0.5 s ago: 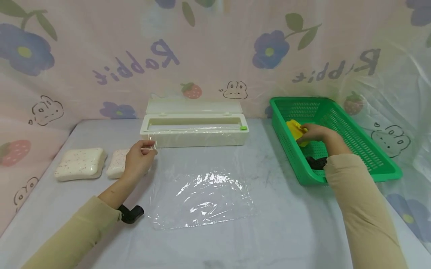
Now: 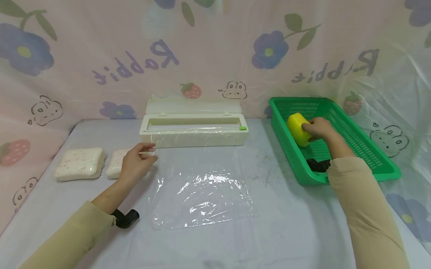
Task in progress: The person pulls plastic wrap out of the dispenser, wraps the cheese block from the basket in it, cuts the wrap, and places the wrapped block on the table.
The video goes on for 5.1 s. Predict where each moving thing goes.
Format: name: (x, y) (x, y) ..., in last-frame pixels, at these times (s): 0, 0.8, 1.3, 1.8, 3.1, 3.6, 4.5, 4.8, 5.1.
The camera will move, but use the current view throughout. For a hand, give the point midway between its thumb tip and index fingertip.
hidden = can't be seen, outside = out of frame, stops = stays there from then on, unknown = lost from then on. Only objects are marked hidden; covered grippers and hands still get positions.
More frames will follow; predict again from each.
yellow cheese block: (299, 129) (295, 104) (266, 115) (238, 131) (199, 170) (198, 176) stops
left hand: (156, 151) (158, 161) (160, 164) (158, 165) (159, 167) (158, 167) (161, 182) (163, 214) (158, 223)
right hand: (309, 126) (314, 96) (285, 104) (255, 119) (207, 153) (207, 159) (225, 174) (239, 198) (249, 210)

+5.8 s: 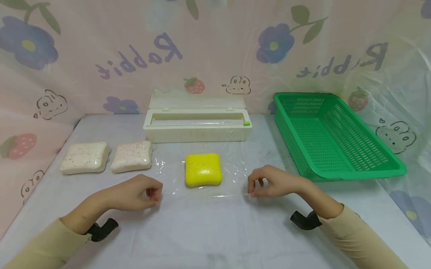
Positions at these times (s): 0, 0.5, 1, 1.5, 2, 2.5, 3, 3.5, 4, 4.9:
yellow cheese block: (203, 170) (203, 170) (203, 170) (203, 170) (203, 170) (203, 170) (203, 170) (203, 169) (202, 167) (201, 152)
clear plastic wrap sheet: (203, 179) (203, 171) (203, 169) (203, 169) (202, 170) (203, 169) (202, 169) (203, 169) (202, 167) (201, 152)
left hand: (156, 205) (158, 187) (162, 174) (162, 171) (165, 177) (162, 170) (185, 178) (192, 180) (192, 172) (189, 148)
right hand: (254, 197) (255, 181) (251, 172) (246, 165) (242, 170) (250, 157) (237, 156) (217, 178) (214, 169) (216, 149)

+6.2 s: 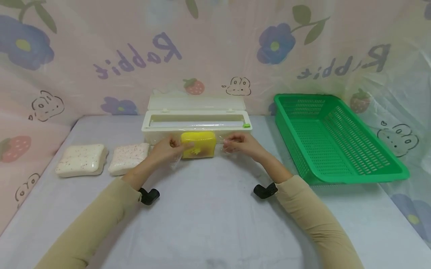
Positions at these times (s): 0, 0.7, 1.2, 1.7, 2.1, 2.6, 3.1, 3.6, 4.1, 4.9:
left hand: (187, 148) (161, 144) (158, 142) (159, 143) (153, 127) (192, 115) (224, 113) (239, 119) (248, 122) (248, 125)
right hand: (226, 144) (233, 142) (237, 141) (238, 142) (252, 131) (246, 123) stops

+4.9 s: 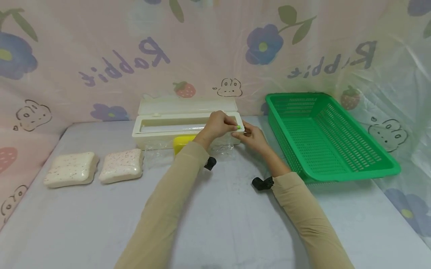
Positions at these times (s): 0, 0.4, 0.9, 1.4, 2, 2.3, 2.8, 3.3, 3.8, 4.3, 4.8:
small green slide cutter: (238, 127) (236, 127) (229, 128) (221, 128) (199, 129) (195, 129) (171, 130) (156, 131) (144, 131) (138, 131) (136, 131)
left hand: (239, 127) (236, 127) (230, 127) (221, 128) (199, 129) (194, 129) (170, 130) (154, 131) (141, 131) (137, 130) (156, 144)
right hand: (239, 125) (238, 126) (239, 126) (238, 126) (239, 126) (239, 127) (239, 126) (239, 126) (239, 127) (239, 126) (227, 125)

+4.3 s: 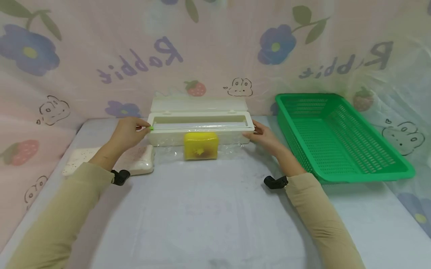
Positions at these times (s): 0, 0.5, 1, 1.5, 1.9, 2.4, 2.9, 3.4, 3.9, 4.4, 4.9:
yellow cheese block: (201, 146) (201, 146) (201, 146) (200, 146) (200, 147) (198, 155) (204, 168) (206, 176) stops
clear plastic wrap sheet: (201, 147) (201, 147) (201, 147) (201, 147) (201, 147) (200, 154) (206, 170) (208, 182) stops
left hand: (150, 127) (169, 141) (187, 163) (192, 159) (192, 158) (188, 153) (189, 146) (199, 146) (199, 146) (200, 155) (206, 158)
right hand: (248, 126) (237, 124) (215, 132) (204, 137) (203, 140) (209, 148) (212, 157) (214, 167) (215, 158) (213, 152) (213, 151)

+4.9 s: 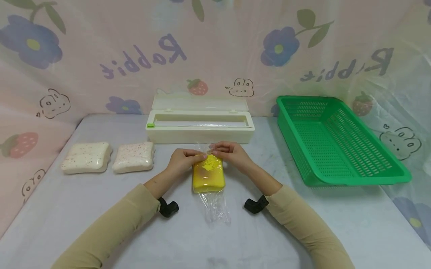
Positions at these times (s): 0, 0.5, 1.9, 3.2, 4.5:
clear plastic wrap sheet: (209, 182) (209, 185) (210, 184) (209, 175) (209, 173)
left hand: (206, 156) (205, 155) (204, 181) (210, 170) (208, 186)
right hand: (214, 150) (218, 152) (220, 178) (215, 173) (215, 163)

